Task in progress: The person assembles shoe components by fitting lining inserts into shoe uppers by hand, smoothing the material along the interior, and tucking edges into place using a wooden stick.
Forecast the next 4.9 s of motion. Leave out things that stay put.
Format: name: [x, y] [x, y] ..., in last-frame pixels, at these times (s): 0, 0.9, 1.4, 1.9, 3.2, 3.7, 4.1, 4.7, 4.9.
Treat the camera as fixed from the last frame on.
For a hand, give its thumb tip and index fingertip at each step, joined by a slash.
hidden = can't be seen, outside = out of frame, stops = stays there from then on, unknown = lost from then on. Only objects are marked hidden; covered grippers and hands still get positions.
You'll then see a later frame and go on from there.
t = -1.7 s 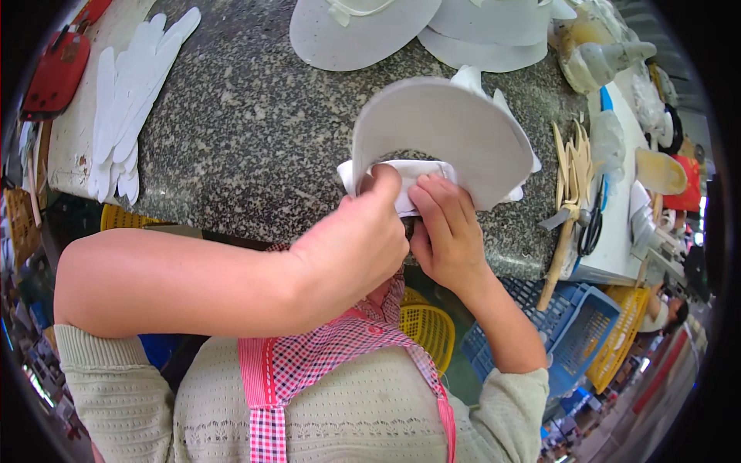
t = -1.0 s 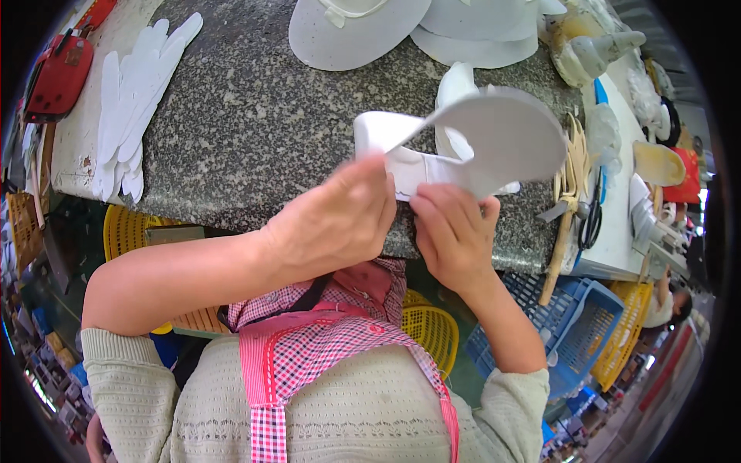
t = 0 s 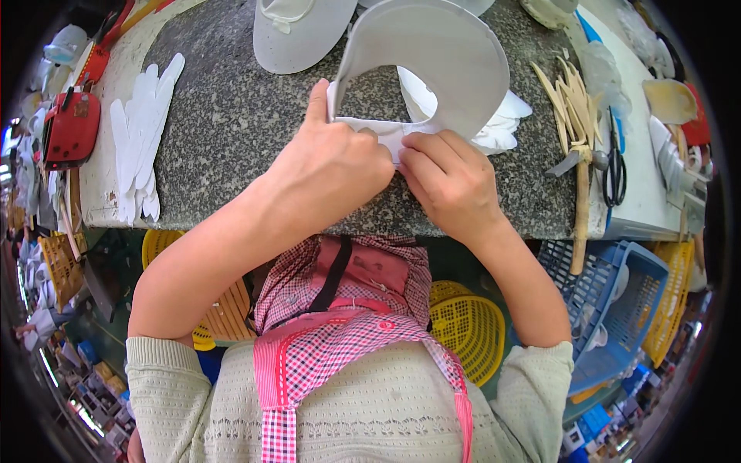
white shoe upper: [426, 75] [375, 70] [382, 65] [336, 46] [292, 71] [338, 32] [357, 26] [370, 31] [363, 29]
left hand: [358, 162]/[355, 160] [372, 141]/[367, 131] [372, 135]/[369, 134] [354, 119]/[355, 112] [321, 106]/[322, 100] [340, 101]/[338, 88] [340, 90]/[336, 80] [344, 94]/[346, 90] [344, 95]/[345, 93]
right hand: [411, 176]/[411, 163] [407, 176]/[398, 153] [407, 178]/[401, 152] [365, 137]/[377, 139] [358, 127]/[372, 143] [359, 142]/[358, 126] [382, 149]/[363, 116] [373, 156]/[361, 113] [372, 153]/[362, 111]

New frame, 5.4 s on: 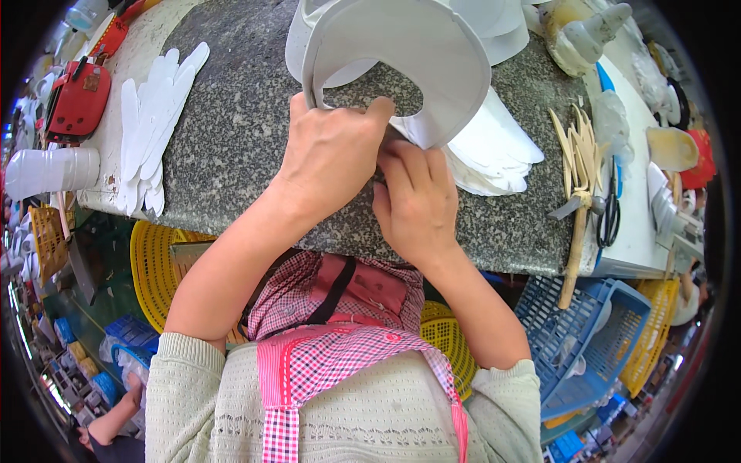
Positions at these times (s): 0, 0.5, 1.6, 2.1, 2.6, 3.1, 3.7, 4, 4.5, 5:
white shoe upper: [399, 64] [386, 52] [401, 55] [405, 52] [406, 93] [435, 130] [434, 110] [435, 92] [370, 97] [395, 137]
left hand: [375, 123]/[374, 121] [374, 122]/[373, 114] [380, 113]/[375, 105] [382, 112]/[378, 107] [374, 161]/[385, 131] [380, 178]/[392, 150] [368, 178]/[373, 155] [361, 175]/[371, 160] [365, 188]/[369, 168] [338, 102]/[386, 101]
right hand: [388, 186]/[386, 157] [386, 184]/[388, 148] [382, 183]/[390, 144] [381, 181]/[390, 143] [378, 192]/[393, 150] [422, 164]/[411, 125] [422, 170]/[412, 131] [452, 166]/[445, 149] [409, 128]/[389, 97] [414, 195]/[457, 105]

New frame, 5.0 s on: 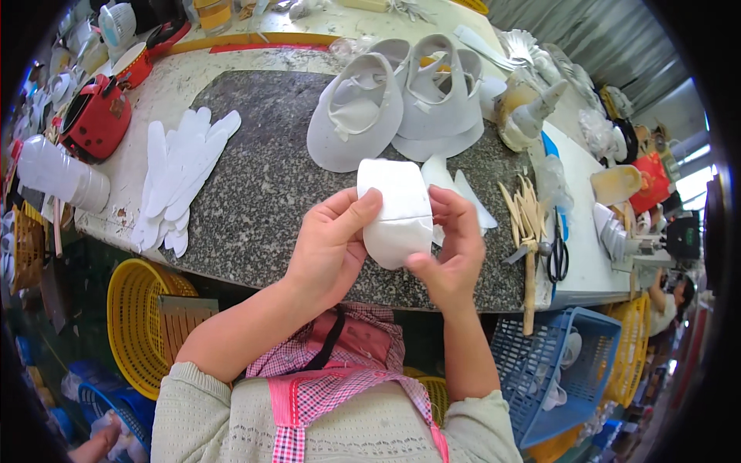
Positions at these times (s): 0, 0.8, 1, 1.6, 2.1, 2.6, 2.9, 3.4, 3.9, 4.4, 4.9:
white shoe upper: [396, 212] [354, 87] [300, 144] [304, 194] [293, 196] [293, 196] [293, 196] [293, 196] [293, 196] [293, 204] [289, 197]
white crescent toe insert: hidden hidden [442, 211] [430, 195] [436, 200] [435, 211] [521, 226] [320, 280] [292, 239] [291, 236] [296, 232]
left hand: [369, 190]/[391, 190] [371, 107]/[358, 85] [344, 145]/[328, 128] [315, 217]/[306, 189] [426, 153]/[428, 148] [429, 166]/[418, 174] [438, 182]/[433, 160] [293, 294]/[279, 281] [270, 234]/[264, 226] [266, 232]/[257, 208] [269, 237]/[280, 210]
right hand: [409, 243]/[430, 191] [507, 163]/[522, 146] [408, 140]/[408, 124] [441, 180]/[443, 167] [442, 173]/[446, 168] [464, 176]/[468, 174] [555, 229]/[548, 224] [334, 283]/[338, 270] [317, 250]/[326, 245] [315, 246]/[326, 234] [353, 233]/[364, 209]

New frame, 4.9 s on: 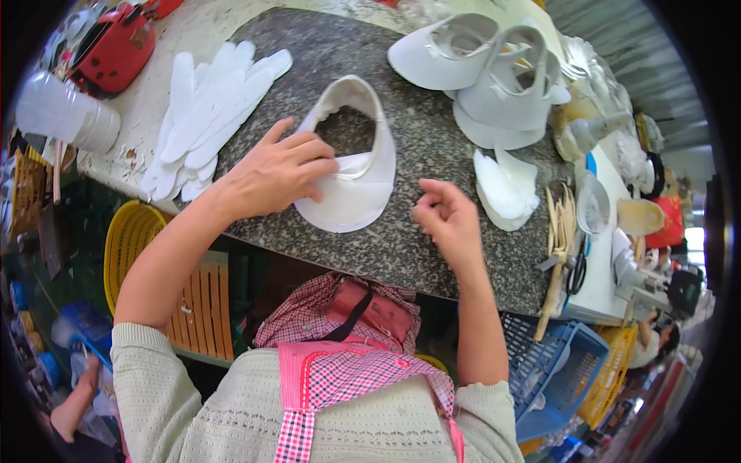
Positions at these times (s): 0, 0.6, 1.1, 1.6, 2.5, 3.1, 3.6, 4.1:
white shoe upper: [350, 156] [385, 196] [455, 193] [443, 198] [453, 203] [467, 164] [466, 164] [468, 170]
white crescent toe insert: [350, 197] [385, 235] [439, 241] [423, 262] hidden hidden hidden hidden
left hand: [316, 197]/[335, 169] [351, 243]/[358, 227] [397, 227]/[399, 221] [382, 223]/[390, 185] [401, 180]/[436, 144] [425, 209]/[429, 130] [427, 177]/[428, 161] [416, 167]/[413, 160]
right hand: [411, 209]/[423, 184] [463, 292]/[495, 198] [475, 246]/[473, 207] [458, 227]/[464, 175] [424, 228]/[414, 208] [486, 177]/[475, 158] [452, 175]/[449, 164] [440, 177]/[442, 165]

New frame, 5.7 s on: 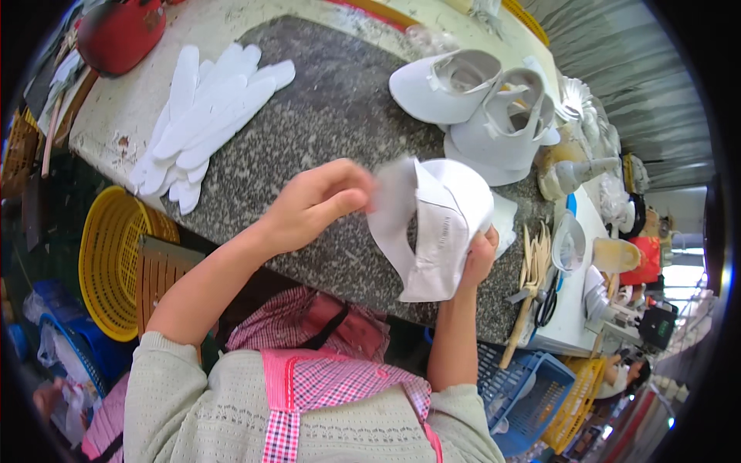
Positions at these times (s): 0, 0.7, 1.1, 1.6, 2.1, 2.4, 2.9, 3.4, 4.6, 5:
white shoe upper: [432, 226] [436, 205] [446, 220] [445, 233] [386, 257] [341, 247] [329, 230] [336, 232] [330, 230] [331, 225]
white crescent toe insert: hidden hidden hidden hidden hidden [316, 237] [306, 210] [309, 217] [304, 217] [312, 209]
left hand: [363, 182]/[370, 187] [397, 239]/[404, 231] [389, 274]/[394, 265] [395, 266]/[396, 265] [343, 244]/[362, 231] [335, 259]/[359, 237] [343, 247]/[366, 237] [342, 245]/[363, 230] [330, 263]/[352, 249] [337, 258]/[359, 252]
right hand: [472, 226]/[464, 206] [450, 260]/[450, 219] [453, 275]/[450, 223] [432, 290]/[440, 238] [406, 277]/[400, 261] [386, 279]/[392, 272] [383, 276]/[388, 271] stops

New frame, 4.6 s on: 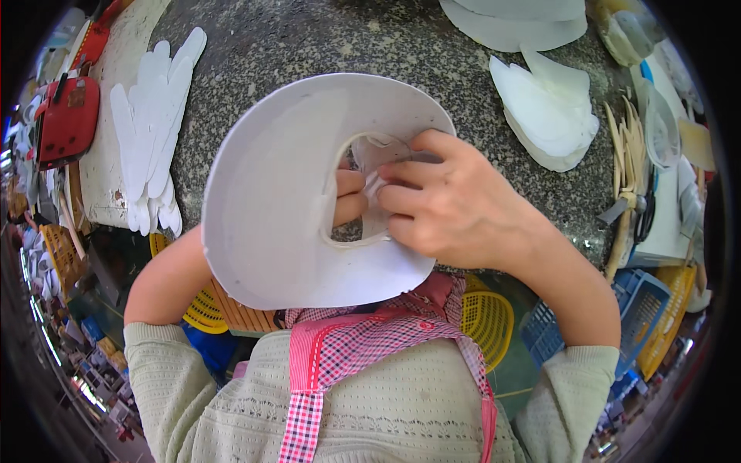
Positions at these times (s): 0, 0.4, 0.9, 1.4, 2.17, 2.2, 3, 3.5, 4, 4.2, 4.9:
white shoe upper: [322, 191] [322, 184] [343, 200] [324, 208] [341, 228] [342, 228] [483, 135] [433, 140] [462, 95] [404, 111] [345, 138]
white crescent toe insert: [280, 191] [287, 176] [311, 195] [287, 205] [306, 227] [307, 226] hidden hidden hidden hidden hidden
long white lining strip: hidden hidden hidden hidden hidden hidden hidden hidden [138, 184] [148, 168] hidden
left hand: [338, 231]/[360, 205] [345, 222]/[367, 208] [337, 239]/[359, 219] [342, 242]/[359, 210] [342, 242]/[370, 218] [341, 237]/[368, 214] [389, 179]/[405, 176] [308, 91]/[328, 100] [160, 87]/[134, 73] [151, 189]/[138, 175] unknown
right hand: [411, 224]/[413, 217] [412, 225]/[417, 218] [414, 232]/[416, 221] [410, 233]/[410, 220] [417, 239]/[417, 224] [421, 238]/[422, 225] [493, 254]/[501, 172] [458, 240]/[453, 197] [428, 182]/[429, 152] [408, 179]/[407, 143] [210, 205]/[170, 164]

